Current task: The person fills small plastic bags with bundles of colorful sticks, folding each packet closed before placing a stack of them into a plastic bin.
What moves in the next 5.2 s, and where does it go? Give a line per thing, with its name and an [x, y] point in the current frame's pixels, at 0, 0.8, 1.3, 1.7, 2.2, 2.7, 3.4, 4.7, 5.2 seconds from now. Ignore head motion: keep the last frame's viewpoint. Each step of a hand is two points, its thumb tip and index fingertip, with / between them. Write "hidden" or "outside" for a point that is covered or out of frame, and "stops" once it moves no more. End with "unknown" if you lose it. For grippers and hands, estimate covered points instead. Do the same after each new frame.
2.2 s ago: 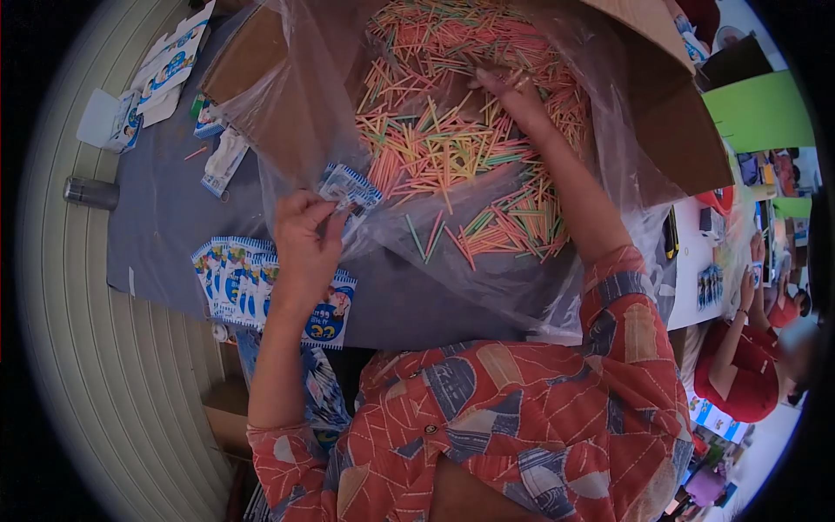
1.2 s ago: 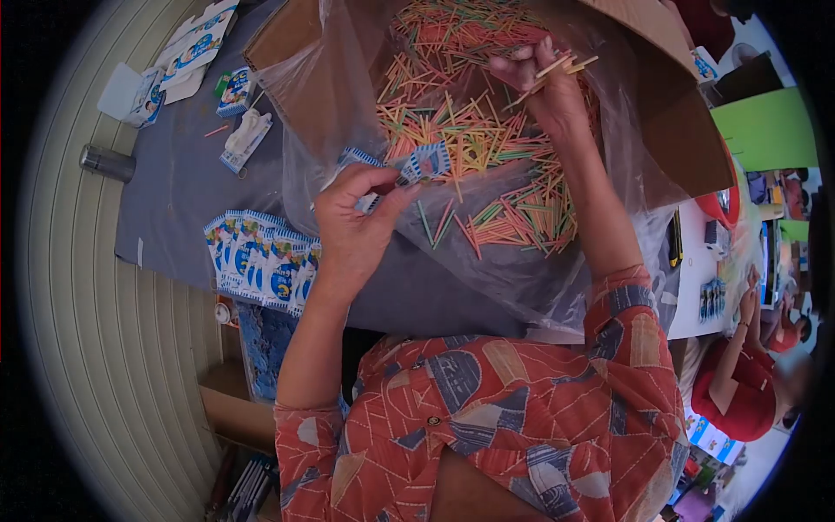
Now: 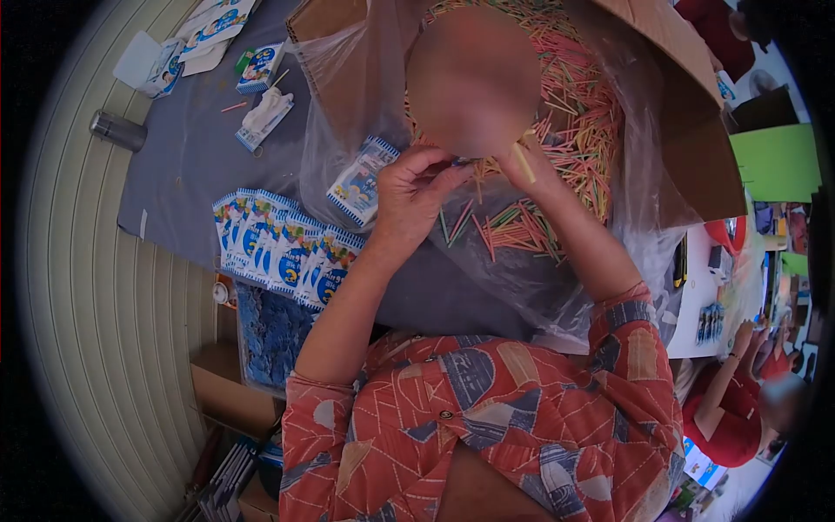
blue and white plastic packet: [443, 183] [408, 229] [418, 248] [413, 271] [349, 271] hidden hidden hidden hidden
stack of blue and white packets: [283, 248] [283, 248] [283, 248] [283, 248] [284, 250] [287, 246] [255, 294] [275, 252] [283, 267]
left hand: [463, 172]/[459, 155] [394, 232]/[392, 217] [404, 278]/[423, 256] [385, 295]/[391, 264] [213, 212]/[205, 212] [277, 254]/[249, 212] [219, 296]/[203, 253] [259, 282]/[228, 222] [270, 290]/[248, 240]
right hand: [471, 119]/[436, 107] [553, 158]/[546, 107] [468, 219]/[434, 207] [438, 291]/[394, 246] [358, 299]/[358, 266] [315, 285]/[312, 247] [270, 303]/[230, 243] [287, 284]/[267, 189] [293, 284]/[262, 244]

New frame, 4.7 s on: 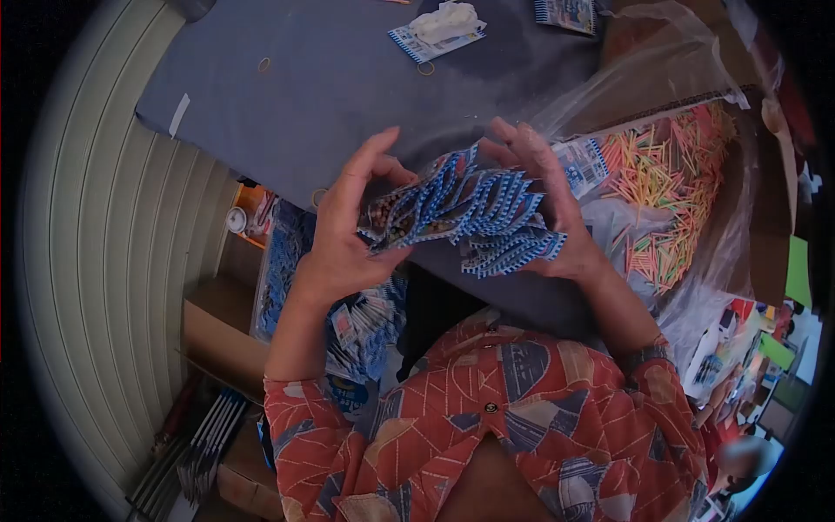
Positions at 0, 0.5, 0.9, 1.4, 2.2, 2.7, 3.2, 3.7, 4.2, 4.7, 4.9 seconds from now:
stack of blue and white packets: [463, 215] [458, 236] [473, 225] [355, 306] [400, 251] [403, 254] [404, 255] [397, 260] [392, 254] [392, 254] hidden
left hand: [422, 249]/[406, 148] [434, 264]/[431, 185] [426, 252]/[409, 165] [341, 333]/[313, 306] [398, 285]/[389, 256] [398, 277]/[388, 255] [417, 304]/[386, 261] [411, 296]/[373, 262] [350, 321]/[348, 325] [309, 297]/[307, 302] [293, 203]/[287, 190]
right hand: [486, 267]/[505, 133] [484, 266]/[465, 201] [497, 243]/[489, 148] [387, 314]/[337, 303] [414, 242]/[395, 236] [397, 250]/[381, 239] [394, 230]/[396, 226] [386, 234]/[376, 232] [385, 245]/[386, 245] [343, 324]/[339, 312] [416, 372]/[394, 364]

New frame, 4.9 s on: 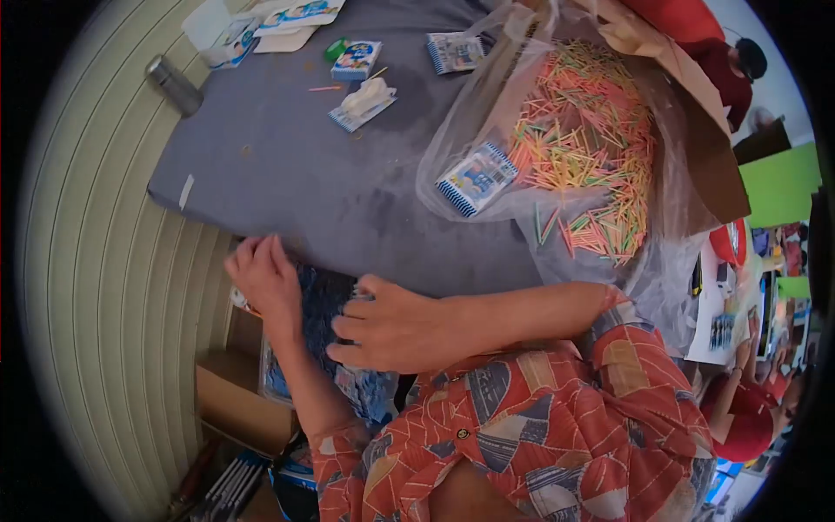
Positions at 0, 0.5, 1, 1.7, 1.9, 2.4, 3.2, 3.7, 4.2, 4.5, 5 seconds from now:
blue and white plastic packet: hidden [459, 186] [463, 175] [476, 174] [475, 172] [542, 171] [566, 166] [581, 180] [405, 204] [421, 200] [421, 200]
bundle of colorful sticks: hidden hidden hidden [611, 119] [640, 111] [655, 129] [627, 141] hidden hidden hidden hidden
left hand: [273, 243]/[269, 235] [365, 102]/[362, 90] [494, 199]/[490, 175] [487, 195]/[492, 181] [481, 191]/[482, 184] [552, 180]/[550, 169] [560, 182]/[561, 168] [583, 199]/[584, 173] [397, 209]/[386, 176] [492, 203]/[488, 178] [495, 188]/[496, 174]
right hand: [374, 357]/[353, 348] [614, 134]/[612, 125] [632, 102]/[632, 87] [595, 113]/[602, 109] [631, 98]/[624, 92] [651, 104]/[623, 97] [638, 115]/[586, 114] [595, 143]/[581, 127] [599, 110]/[600, 104] [606, 119]/[602, 111] [620, 94]/[614, 100]

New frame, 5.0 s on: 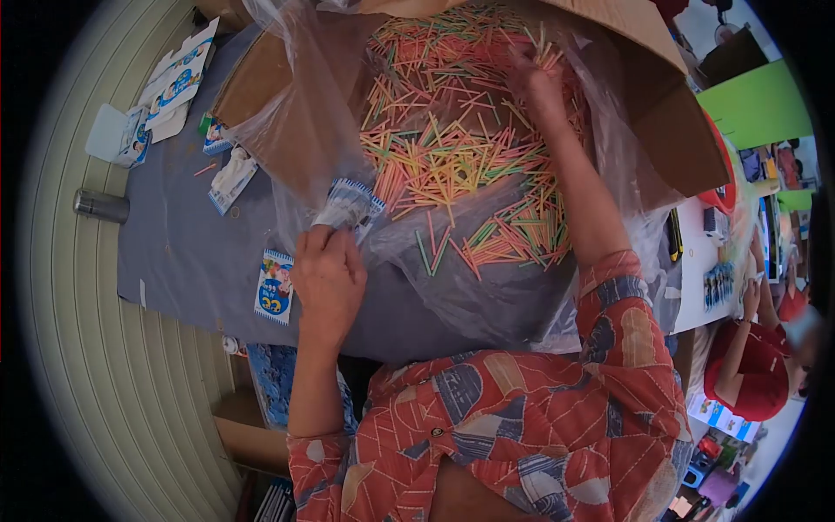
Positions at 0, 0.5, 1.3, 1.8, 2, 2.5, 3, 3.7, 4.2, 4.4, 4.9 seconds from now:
blue and white plastic packet: [346, 211] [348, 221] [429, 174] [417, 189] [428, 199] [275, 293] [266, 304] stops
bundle of colorful sticks: [541, 52] [525, 63] [475, 125] hidden hidden hidden hidden hidden hidden hidden hidden
blue and white plastic packet: hidden hidden hidden hidden hidden hidden [345, 219] [346, 217] [382, 208] [400, 201] [428, 189]
bundle of colorful sticks: hidden hidden hidden hidden hidden hidden hidden [516, 73] [442, 150] [432, 169] hidden
left hand: [347, 243]/[343, 228] [334, 242]/[331, 235] [427, 199]/[419, 186] [437, 190]/[437, 174] [418, 195]/[421, 185] [268, 285]/[257, 273] [352, 258]/[348, 238] [342, 256]/[340, 243] [375, 233]/[369, 228] [390, 231]/[385, 220] [417, 213]/[418, 197]
right hand: [507, 50]/[506, 58] [496, 71]/[487, 59] [458, 102]/[409, 132] [415, 146]/[390, 139] [410, 146]/[395, 154] [529, 61]/[525, 51] [516, 52]/[522, 33] [480, 70]/[464, 65] [414, 120]/[359, 159] [405, 153]/[352, 177] [440, 150]/[385, 143]

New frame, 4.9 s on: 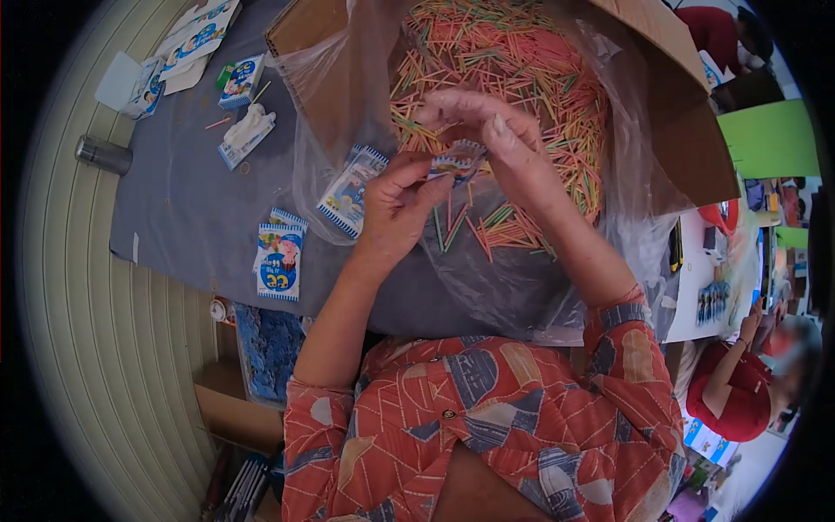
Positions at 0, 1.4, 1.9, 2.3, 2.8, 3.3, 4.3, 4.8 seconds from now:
blue and white plastic packet: [457, 162] [284, 251] [284, 251] [284, 251] [284, 251] [284, 251] hidden hidden
blue and white plastic packet: hidden [370, 171] [369, 174] [375, 178] [408, 180] [444, 167] [290, 246] [284, 252]
bundle of colorful sticks: hidden hidden [528, 73] [574, 81] [454, 151] hidden hidden hidden
left hand: [446, 183]/[448, 167] [372, 201]/[368, 191] [364, 211]/[363, 202] [363, 199]/[357, 189] [400, 206]/[397, 194] [438, 191]/[429, 164] [289, 250]/[269, 237] [379, 215]/[374, 192]
right hand: [493, 115]/[430, 104] [563, 57]/[560, 34] [524, 69]/[527, 59] [570, 52]/[536, 54] [422, 131]/[378, 140] [445, 99]/[391, 93] [554, 77]/[555, 62] [556, 48]/[547, 32]

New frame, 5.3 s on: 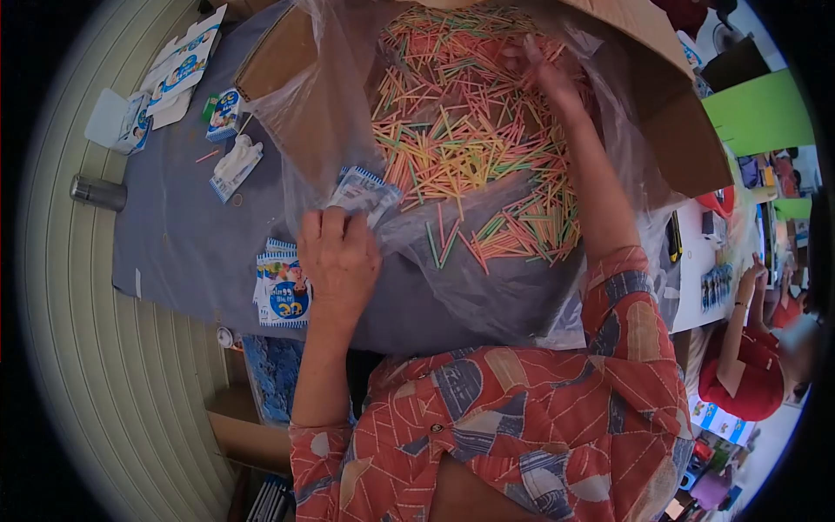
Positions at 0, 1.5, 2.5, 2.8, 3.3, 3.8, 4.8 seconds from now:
blue and white plastic packet: [361, 200] [397, 196] [379, 251] [315, 279] [302, 296] stops
bundle of colorful sticks: [545, 55] [449, 171] hidden hidden hidden hidden hidden
left hand: [362, 232]/[360, 217] [393, 226]/[386, 213] [368, 271]/[362, 262] [322, 279]/[302, 251] [368, 240]/[359, 218] [349, 228]/[347, 215] [355, 240]/[348, 224]
right hand: [515, 50]/[507, 50] [422, 145]/[368, 195] [390, 178]/[371, 185] [520, 61]/[518, 51] [506, 67]/[500, 57] [497, 67]/[499, 77] [474, 122]/[472, 114]

